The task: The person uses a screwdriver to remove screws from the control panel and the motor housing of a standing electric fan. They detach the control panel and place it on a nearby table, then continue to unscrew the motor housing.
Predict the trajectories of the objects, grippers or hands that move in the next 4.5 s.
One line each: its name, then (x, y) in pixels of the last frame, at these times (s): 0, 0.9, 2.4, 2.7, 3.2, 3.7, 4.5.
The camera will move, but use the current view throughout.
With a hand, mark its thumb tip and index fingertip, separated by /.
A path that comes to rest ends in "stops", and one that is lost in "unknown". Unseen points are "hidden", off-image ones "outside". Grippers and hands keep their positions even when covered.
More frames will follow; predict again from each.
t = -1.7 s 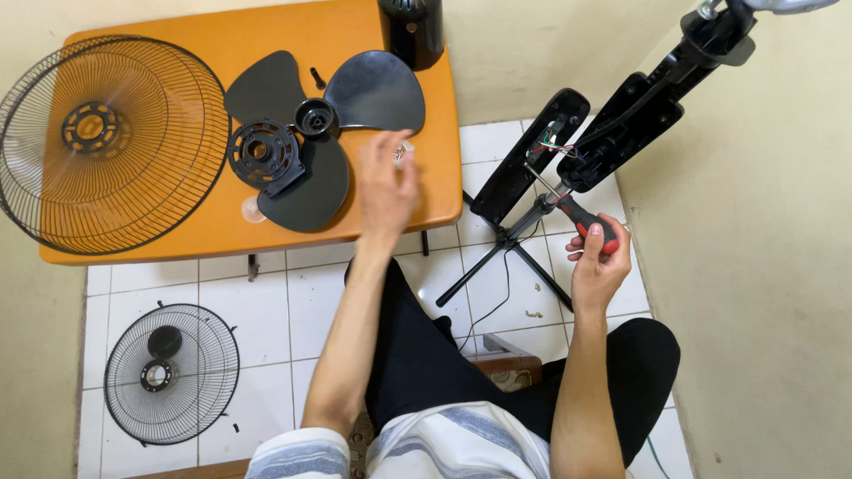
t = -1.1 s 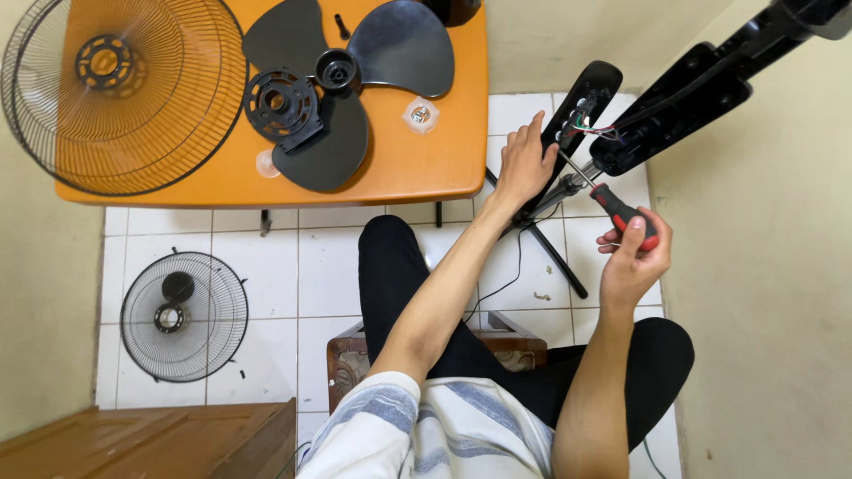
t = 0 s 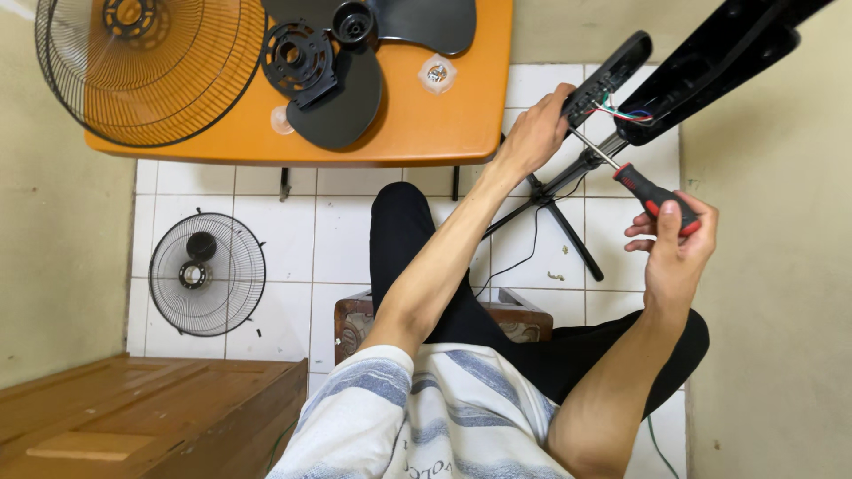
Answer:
red and black screwdriver: (636, 184) (637, 176) (616, 160) (617, 159) (616, 160) (618, 162) (606, 169)
black fan control panel: (586, 101) (573, 108) (557, 98) (556, 102) (556, 103) stops
left hand: (562, 118)/(572, 91) (561, 130)/(568, 81) (540, 111)/(541, 83) (540, 112)/(543, 88) (542, 113)/(544, 90) (546, 119)/(543, 90) (543, 122)/(540, 97)
right hand: (672, 202)/(675, 196) (661, 201)/(692, 193) (633, 180)/(660, 170) (628, 178)/(653, 164) (626, 181)/(656, 165) (623, 182)/(644, 168) (625, 184)/(647, 187)

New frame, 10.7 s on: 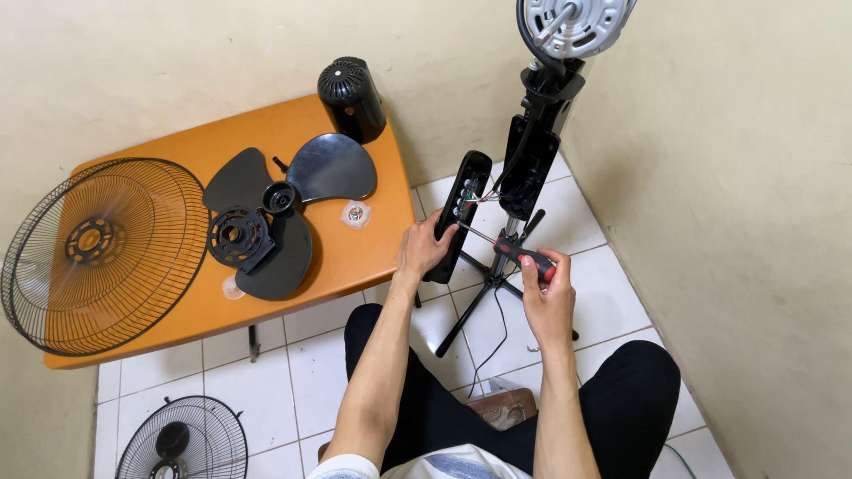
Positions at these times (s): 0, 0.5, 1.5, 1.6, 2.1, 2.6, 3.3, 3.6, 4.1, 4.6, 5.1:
right hand: (525, 261)/(540, 254) (524, 263)/(545, 251) (529, 259)/(544, 250) (530, 262)/(542, 253) (522, 281)/(525, 265) (519, 268)/(538, 249) (527, 262)/(539, 252) stops

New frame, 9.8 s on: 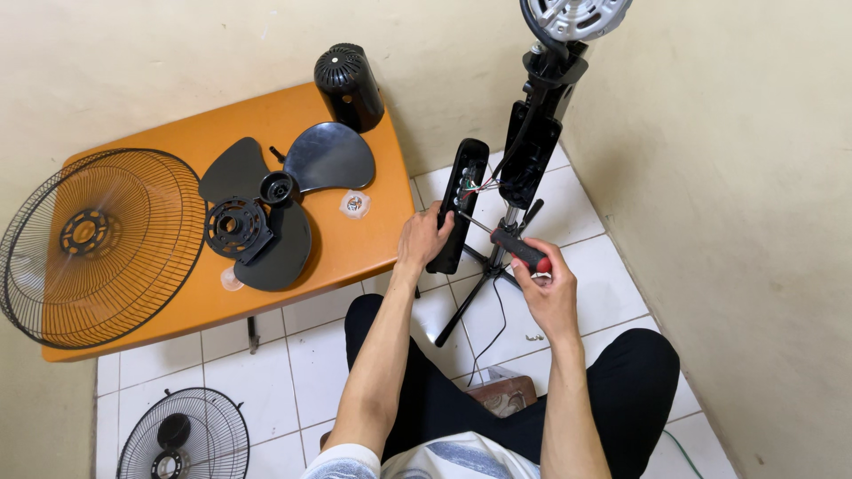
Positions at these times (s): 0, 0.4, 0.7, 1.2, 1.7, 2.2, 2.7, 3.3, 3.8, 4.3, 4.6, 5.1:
right hand: (514, 260)/(527, 238) (524, 253)/(536, 244) stops

